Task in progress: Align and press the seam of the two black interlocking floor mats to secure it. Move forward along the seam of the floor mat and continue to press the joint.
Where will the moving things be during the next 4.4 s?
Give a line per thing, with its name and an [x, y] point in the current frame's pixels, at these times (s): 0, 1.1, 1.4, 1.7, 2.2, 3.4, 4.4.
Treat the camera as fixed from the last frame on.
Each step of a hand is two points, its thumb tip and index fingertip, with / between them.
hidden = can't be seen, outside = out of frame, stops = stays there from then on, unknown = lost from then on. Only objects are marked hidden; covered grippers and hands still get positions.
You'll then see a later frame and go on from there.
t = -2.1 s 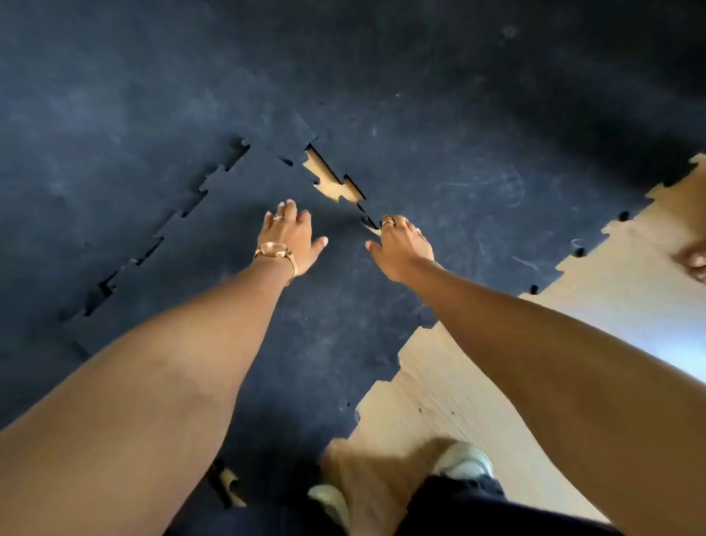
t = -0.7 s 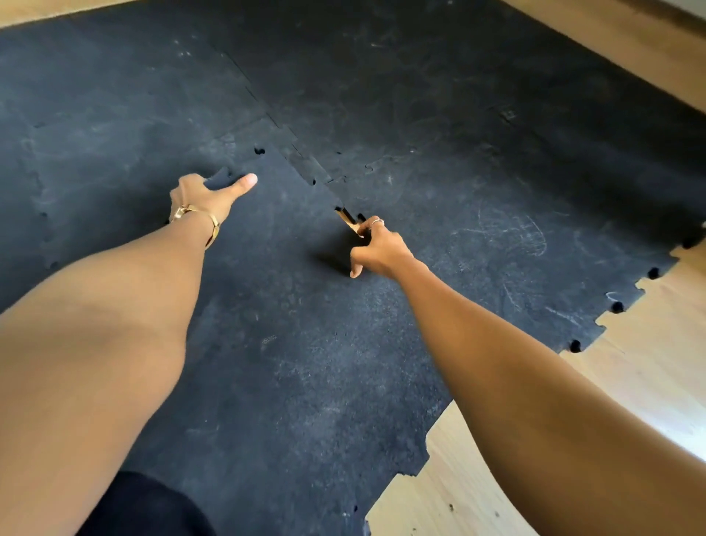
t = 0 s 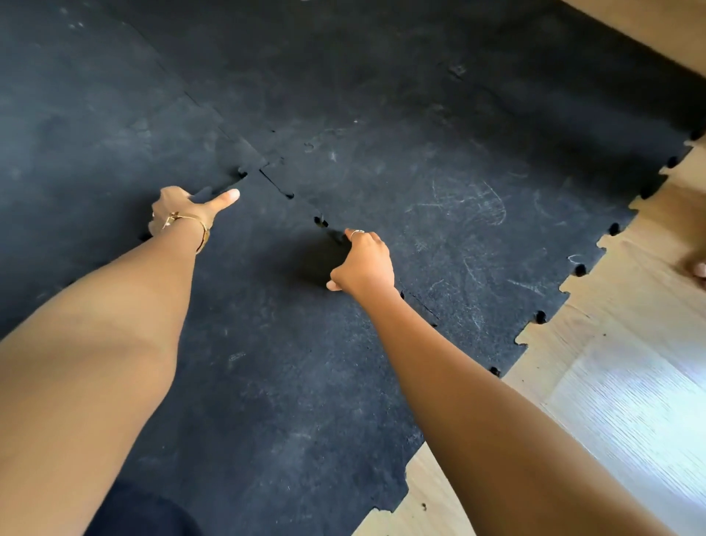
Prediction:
black interlocking floor mat tile: [259, 354] [229, 374] [241, 366] [240, 358] [215, 374] [228, 381] [215, 380]
left hand: [239, 189]/[201, 213] [327, 228]/[286, 189] [325, 227]/[291, 184] [321, 226]/[293, 185] [285, 220]/[239, 164] [21, 378]/outside [50, 355]/outside
right hand: [335, 281]/[351, 233] [335, 298]/[356, 241] [333, 298]/[357, 241] [331, 294]/[357, 241] [341, 295]/[357, 254] [147, 474]/[142, 324] [248, 388]/[237, 272]

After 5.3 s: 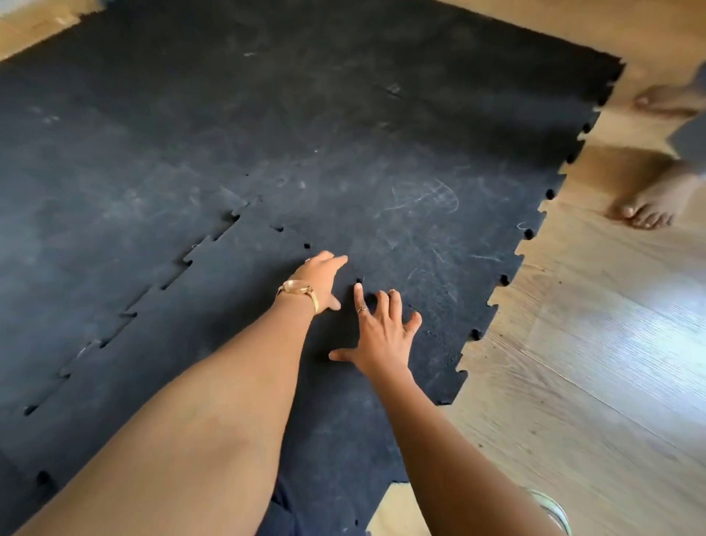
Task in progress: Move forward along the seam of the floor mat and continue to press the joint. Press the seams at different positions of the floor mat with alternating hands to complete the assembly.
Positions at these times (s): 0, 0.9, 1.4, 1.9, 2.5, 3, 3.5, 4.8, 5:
black interlocking floor mat tile: [243, 392] [242, 384] [233, 388] [235, 391] [248, 380] [246, 382] [254, 385] [264, 368] [262, 363]
left hand: [337, 305]/[341, 255] [350, 304]/[350, 265] [358, 279]/[348, 270] [366, 273]/[343, 248] [363, 298]/[351, 283] [348, 317]/[349, 266] [346, 320]/[350, 269] [279, 318]/[287, 230] [280, 318]/[282, 229]
right hand: [330, 347]/[363, 277] [335, 342]/[401, 298] [355, 365]/[400, 298] [354, 366]/[401, 296] [349, 393]/[395, 323] [351, 372]/[396, 299] [355, 379]/[396, 302] [302, 310]/[304, 243] [304, 336]/[340, 256]

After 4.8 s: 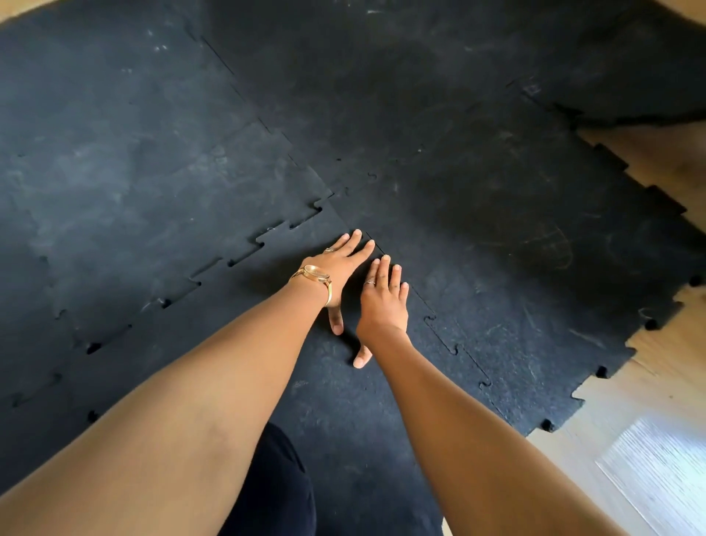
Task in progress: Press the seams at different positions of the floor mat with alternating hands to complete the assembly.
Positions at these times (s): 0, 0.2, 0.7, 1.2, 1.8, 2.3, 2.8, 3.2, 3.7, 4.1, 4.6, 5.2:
black interlocking floor mat tile: [309, 381] [308, 375] [304, 376] [294, 368] [287, 354] [271, 377] [271, 374] [274, 375] [276, 382] [258, 383] [268, 387] [263, 375]
left hand: [336, 334]/[368, 239] [338, 334]/[363, 236] [341, 332]/[327, 228] [301, 301]/[272, 234] [299, 303]/[275, 242] [261, 372]/[208, 287] [248, 384]/[209, 286] [246, 387]/[207, 289] [152, 376]/[88, 362] [123, 377]/[95, 358] [118, 377]/[100, 357] [129, 366]/[87, 356]
right hand: [362, 330]/[384, 259] [357, 362]/[418, 286] [366, 356]/[415, 294] [326, 281]/[322, 212] [326, 302]/[314, 211] [291, 335]/[243, 263] [267, 352]/[225, 272] [272, 350]/[227, 274] [205, 404]/[147, 313] [195, 411]/[141, 317] [172, 400]/[150, 328] [160, 365]/[163, 321]

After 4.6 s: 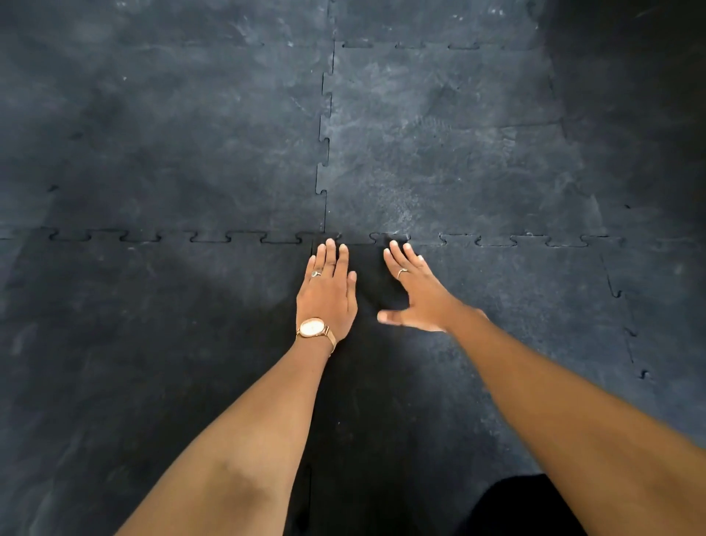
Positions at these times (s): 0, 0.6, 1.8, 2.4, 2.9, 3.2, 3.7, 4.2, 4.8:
black interlocking floor mat tile: [469, 370] [477, 358] [474, 381] [492, 403] [478, 401] [482, 403] [469, 401] [481, 413] [476, 411]
left hand: [349, 273]/[339, 246] [361, 270]/[331, 239] [367, 339]/[342, 300] [322, 441]/[260, 355] [321, 438]/[234, 375] [321, 437]/[230, 368] [314, 450]/[242, 373] [320, 459]/[272, 375] [296, 530]/[264, 430]
right hand: [377, 320]/[389, 250] [384, 286]/[398, 251] [386, 316]/[401, 282] [351, 360]/[398, 290] [299, 403]/[392, 319] [293, 402]/[390, 318] [296, 367]/[389, 315] [291, 388]/[385, 317] outside/[367, 383]

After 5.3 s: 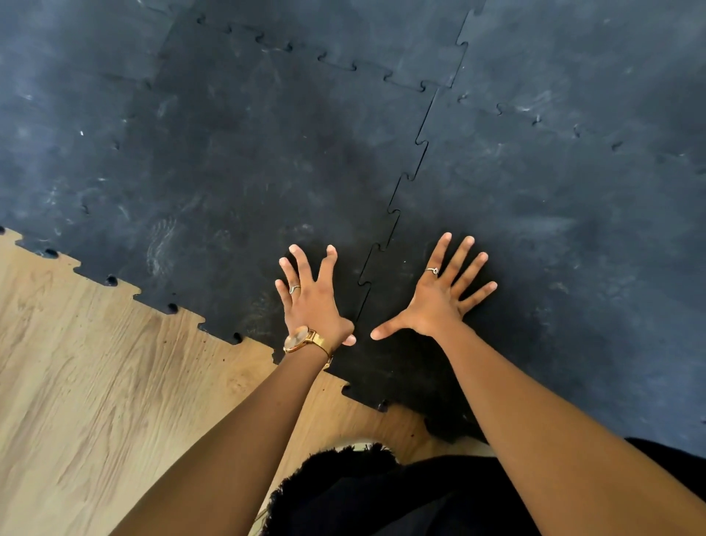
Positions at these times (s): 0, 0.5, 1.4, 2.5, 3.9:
black interlocking floor mat tile: [557, 287] [576, 292] [564, 291] [539, 285] [533, 280]
left hand: [352, 333]/[328, 245] [428, 257]/[413, 213] [450, 215]/[447, 174] [548, 162]/[539, 117] [508, 245]/[506, 204]
right hand: [365, 336]/[446, 236] [462, 250]/[498, 224] [460, 250]/[493, 226] [461, 252]/[497, 224] [557, 265]/[613, 252]

